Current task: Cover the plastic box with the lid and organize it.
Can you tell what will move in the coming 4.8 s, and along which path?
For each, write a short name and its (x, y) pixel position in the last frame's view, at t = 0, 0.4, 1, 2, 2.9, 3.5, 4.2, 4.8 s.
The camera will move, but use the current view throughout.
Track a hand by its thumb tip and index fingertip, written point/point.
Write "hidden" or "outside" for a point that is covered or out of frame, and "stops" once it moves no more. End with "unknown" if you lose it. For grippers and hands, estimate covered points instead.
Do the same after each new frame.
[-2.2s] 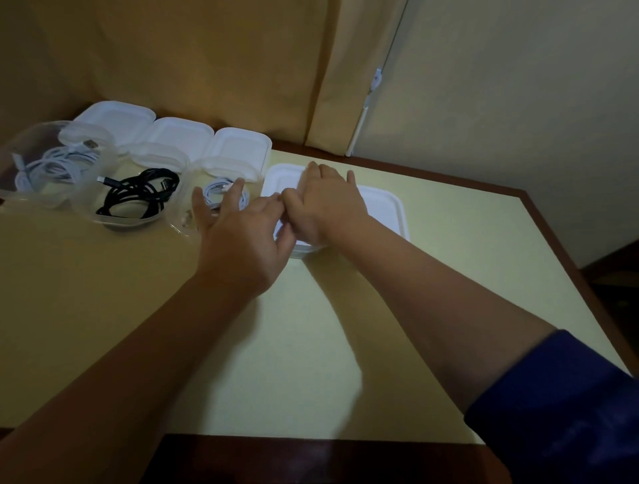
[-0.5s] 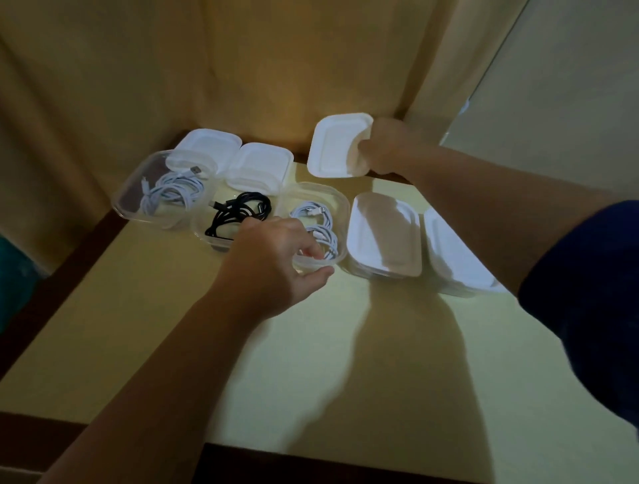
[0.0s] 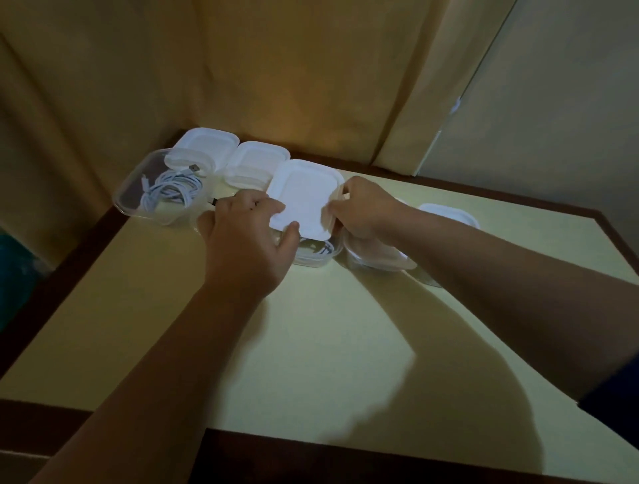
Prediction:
white plastic lid: (303, 198) (313, 213) (312, 219) (309, 235) (319, 243) (315, 244) (316, 238) (304, 237)
clear box with small white cable: (313, 245) (314, 249) (313, 253) (314, 259) (318, 262) (314, 261) (319, 257) (309, 251)
clear box with black cable: (222, 200) (222, 200) (222, 200) (222, 200) (222, 200) (222, 200) (222, 200) (234, 208)
left hand: (292, 225)/(279, 208) (301, 224)/(289, 215) (329, 272)/(315, 251) (326, 272)/(308, 259) (321, 271)/(306, 253) (322, 267)/(301, 254) (305, 238)/(295, 240) (242, 230)/(233, 234)
right hand: (329, 202)/(334, 204) (331, 221)/(353, 190) (341, 206)/(347, 190) (295, 194)/(308, 192) (292, 173)/(307, 174) (277, 181)/(293, 204) (289, 163)/(298, 175) (284, 167)/(293, 161)

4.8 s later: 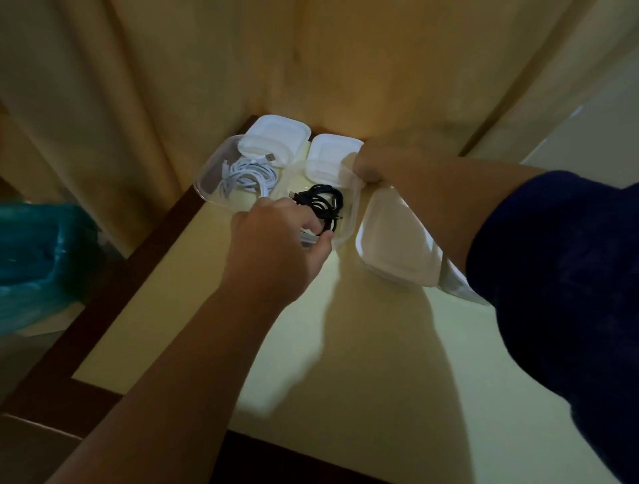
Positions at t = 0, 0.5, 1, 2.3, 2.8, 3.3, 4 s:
white plastic lid: (333, 160) (370, 120) (313, 201) (317, 216) (325, 222) stops
white plastic lid: (274, 140) (274, 140) (274, 140) (274, 140) (268, 135) (260, 130) (245, 173)
clear box with black cable: (319, 207) (318, 210) (312, 223) (317, 238) stops
clear box with coiled white cable: (243, 175) (243, 175) (243, 175) (241, 176) (242, 180) (243, 185) (243, 197)
left hand: (330, 232)/(316, 234) (270, 189)/(269, 216) (283, 230)/(266, 212) (234, 188)/(245, 223) unknown
right hand: (361, 165)/(368, 160) (401, 113)/(409, 123) (343, 201)/(357, 188) (291, 145)/(317, 174) unknown

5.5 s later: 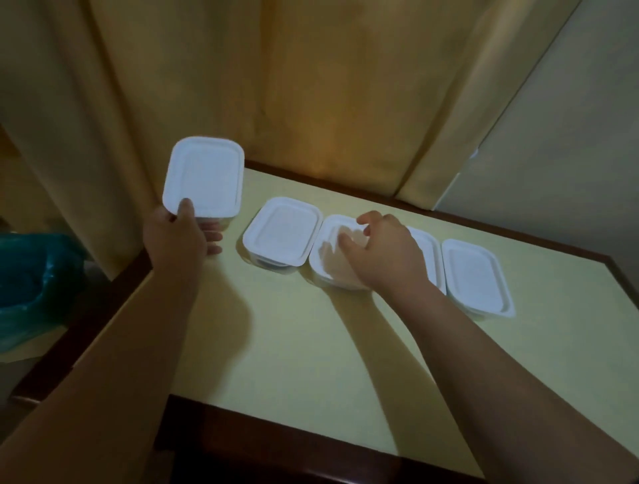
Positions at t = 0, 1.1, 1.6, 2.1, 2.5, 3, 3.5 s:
white plastic lid: (334, 250) (349, 249) (414, 223) (432, 244) (426, 243) (430, 246) (424, 225)
white plastic lid: (283, 231) (283, 231) (283, 231) (330, 262) (339, 269) (338, 270) (344, 252)
white plastic lid: (205, 177) (285, 211) (293, 211) (344, 221) (361, 228) (361, 230) (366, 213)
clear box with small white cable: (334, 269) (345, 269) (408, 244) (428, 265) (420, 264) (425, 266) (419, 245)
clear box with black cable: (280, 250) (280, 250) (280, 250) (324, 270) (336, 277) (336, 278) (341, 261)
clear box with coiled white cable: (205, 200) (281, 232) (291, 232) (338, 240) (353, 248) (354, 249) (358, 231)
clear box with white lid: (426, 257) (426, 257) (426, 257) (426, 257) (414, 292) (417, 294) (411, 271)
clear box with white lid: (477, 278) (477, 278) (477, 278) (477, 278) (477, 278) (490, 272) (481, 252)
left hand: (188, 198)/(193, 207) (267, 215)/(246, 214) (276, 213)/(258, 210) (333, 223)/(310, 217) (351, 229)/(332, 204) (347, 230)/(340, 200) (356, 217)/(351, 190)
right hand: (341, 231)/(357, 220) (352, 278)/(344, 291) (429, 257)/(418, 273) (480, 258)/(476, 293) (431, 253)/(461, 241) (434, 259)/(463, 234) (430, 237)/(453, 216)

